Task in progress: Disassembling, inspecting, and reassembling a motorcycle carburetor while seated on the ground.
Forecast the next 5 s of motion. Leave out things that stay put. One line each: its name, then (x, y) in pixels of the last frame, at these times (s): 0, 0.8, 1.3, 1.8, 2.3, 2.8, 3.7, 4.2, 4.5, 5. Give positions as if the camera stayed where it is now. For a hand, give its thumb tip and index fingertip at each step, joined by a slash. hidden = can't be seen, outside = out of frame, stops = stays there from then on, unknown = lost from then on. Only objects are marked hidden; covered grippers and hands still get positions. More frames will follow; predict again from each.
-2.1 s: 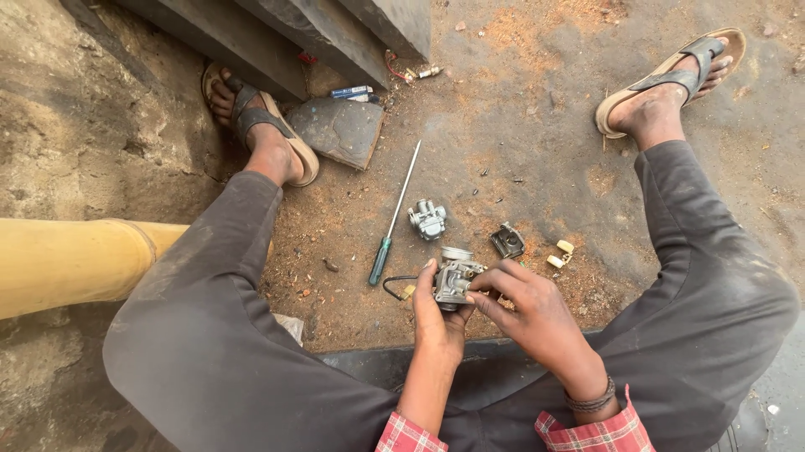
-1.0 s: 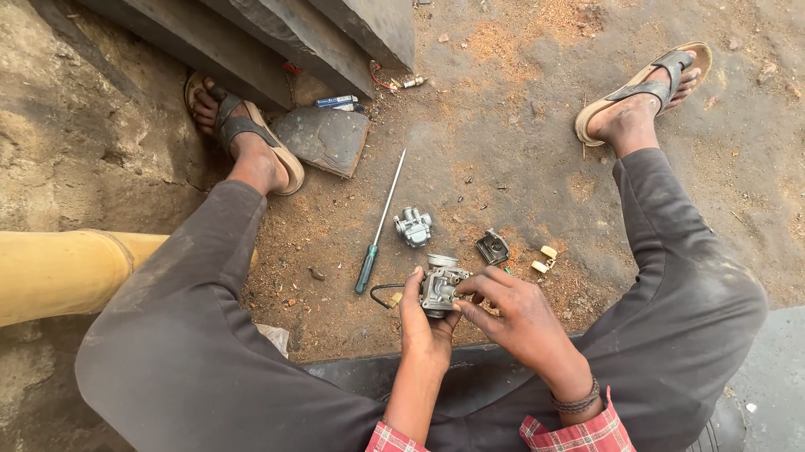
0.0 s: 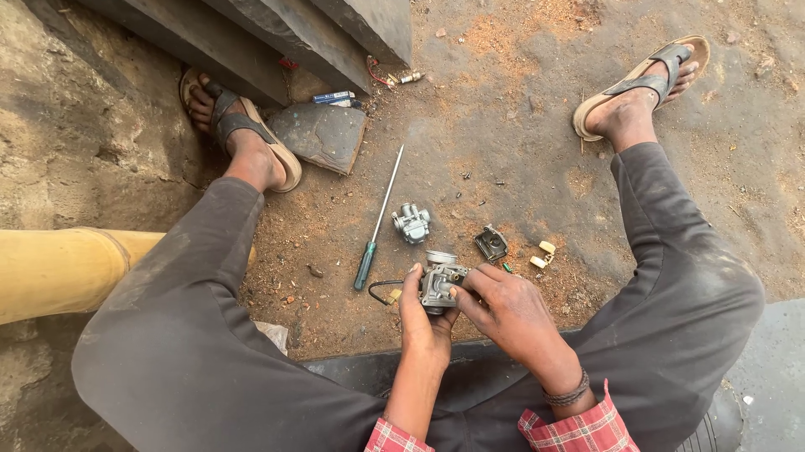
open grey carburetor body with black wire: (441, 282) (437, 280) (436, 280) (432, 278) (425, 256) (428, 115) (380, 89) (387, 67) (407, 45) (378, 52)
left hand: (414, 267)/(431, 269) (409, 266)/(431, 266) (407, 268)/(427, 267) (403, 266)/(420, 266) (398, 242)/(417, 240) (404, 86)/(419, 103) (349, 70)/(367, 77) (349, 41)/(375, 48) (368, 13)/(403, 23) (350, 5)/(377, 19)
right hand: (458, 296)/(472, 293) (449, 298)/(462, 283) (456, 299)/(459, 286) (447, 293)/(460, 285) (440, 266)/(453, 260) (438, 126)/(460, 127) (391, 92)/(417, 95) (430, 90)/(439, 68) (467, 88)/(475, 77) (408, 77)/(410, 51)

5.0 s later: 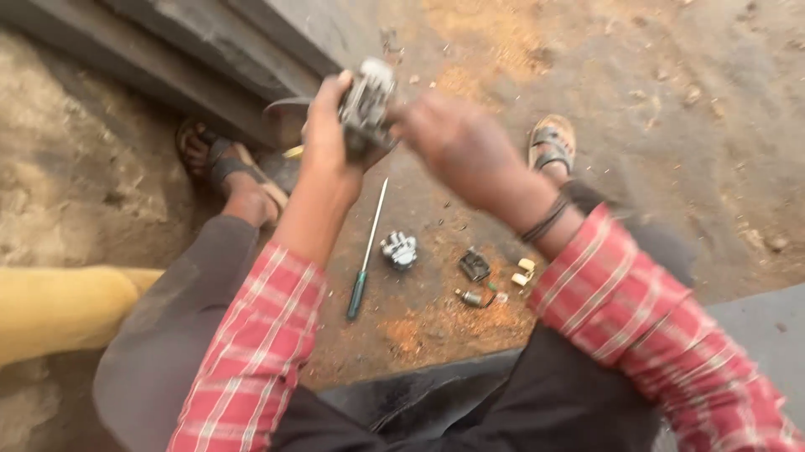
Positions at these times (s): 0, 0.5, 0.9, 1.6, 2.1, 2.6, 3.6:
open grey carburetor body with black wire: (367, 108) (378, 135) (392, 139) (389, 129) (389, 130) (389, 120) (393, 117)
left hand: (341, 71)/(365, 80) (352, 107)/(379, 115) (369, 110)/(387, 119) (357, 111)/(378, 118) (351, 118)/(373, 120) (349, 113)/(355, 118) (360, 94)/(378, 105)
right hand: (396, 130)/(397, 108) (399, 158)/(409, 138) (409, 160)/(421, 148) (403, 140)/(423, 137) (400, 141)/(422, 141) (406, 129)/(418, 142) (411, 137)/(423, 125)

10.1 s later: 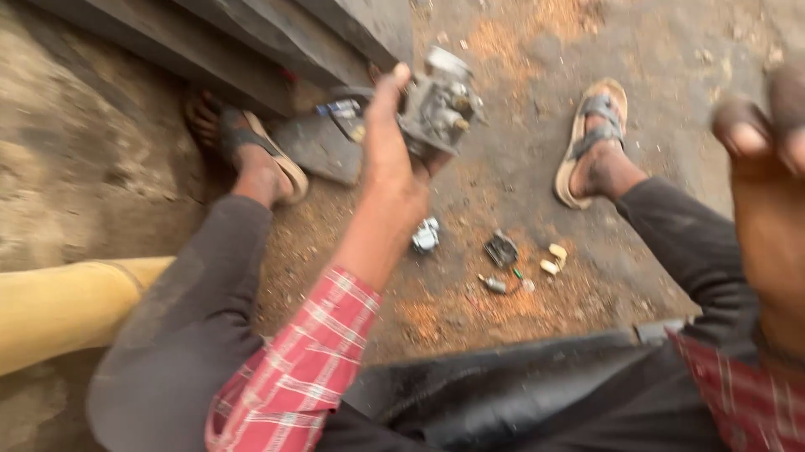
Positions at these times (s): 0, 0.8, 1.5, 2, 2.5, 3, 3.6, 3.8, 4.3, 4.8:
open grey carburetor body with black wire: (439, 107) (421, 141) (431, 143) (432, 148) (433, 159) (443, 216) (445, 252) (458, 287) (465, 298) (475, 292)
left hand: (399, 74)/(422, 83) (377, 108)/(407, 117) (414, 115)/(416, 122) (414, 120)/(415, 124) (418, 131)/(417, 135) (432, 192)/(430, 197) (440, 229)/(433, 234) (458, 261)/(445, 266) (475, 283)/(441, 266) (485, 274)/(450, 262)

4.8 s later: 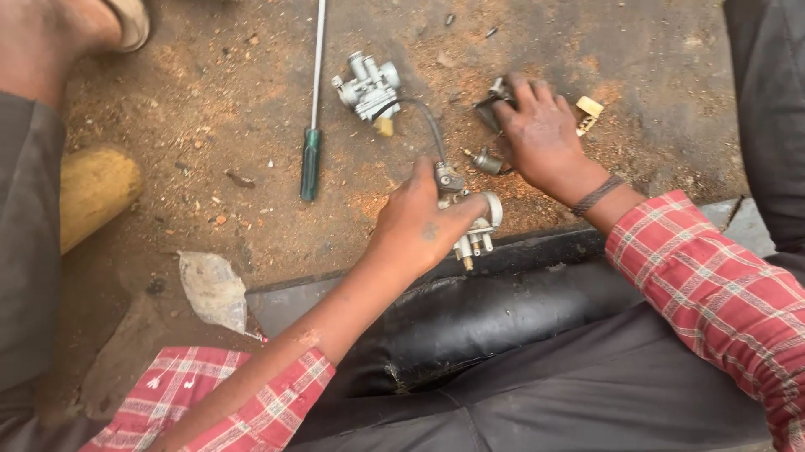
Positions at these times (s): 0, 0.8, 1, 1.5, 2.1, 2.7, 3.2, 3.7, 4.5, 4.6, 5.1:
open grey carburetor body with black wire: (467, 221) (448, 202) (453, 198) (452, 191) (449, 188) (451, 183) (400, 167) (340, 276) (375, 258) stops
dark metal float bowl: (496, 107) (491, 106) (499, 101) (500, 92) (499, 87) (486, 99) (460, 212) stops
left hand: (483, 201)/(432, 167) (445, 177)/(415, 162) (447, 166)/(409, 149) (448, 168)/(392, 142) (443, 166)/(394, 141) (448, 159)/(410, 145) (366, 146)/(391, 137) (273, 283)/(310, 250) (309, 258)/(346, 228) (308, 258)/(347, 227) (317, 262)/(342, 234)
right hand: (501, 142)/(498, 107) (510, 132)/(494, 109) (508, 131)/(491, 104) (505, 125)/(497, 103) (503, 119)/(503, 111) (488, 113)/(493, 107) (493, 197)/(495, 175) (471, 357)/(463, 338) (425, 351)/(427, 334) (419, 346)/(416, 328) (401, 347)/(391, 340)

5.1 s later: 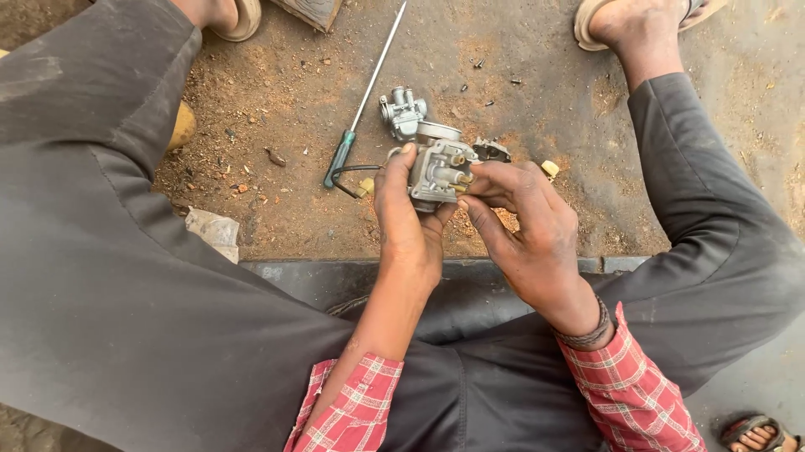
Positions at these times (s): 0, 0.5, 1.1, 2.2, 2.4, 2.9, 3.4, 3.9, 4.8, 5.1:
open grey carburetor body with black wire: (440, 168) (437, 167) (438, 164) (426, 165) (427, 166) (426, 182) (433, 183) (430, 192) stops
left hand: (402, 150)/(415, 147) (395, 151)/(415, 146) (393, 150)/(405, 148) (386, 149)/(417, 146) (385, 150)/(410, 145) (398, 167)/(386, 158) (409, 168)/(393, 157) (403, 176)/(396, 173) (401, 180)/(396, 180) (400, 180)/(396, 180)
right hand: (465, 201)/(478, 162) (461, 198)/(483, 160) (461, 195)/(480, 158) (460, 183)/(465, 158) (453, 191)/(467, 156) (448, 208)/(470, 164) (451, 205)/(471, 169) (449, 209)/(473, 168) (449, 222)/(463, 177) (449, 222)/(467, 173)

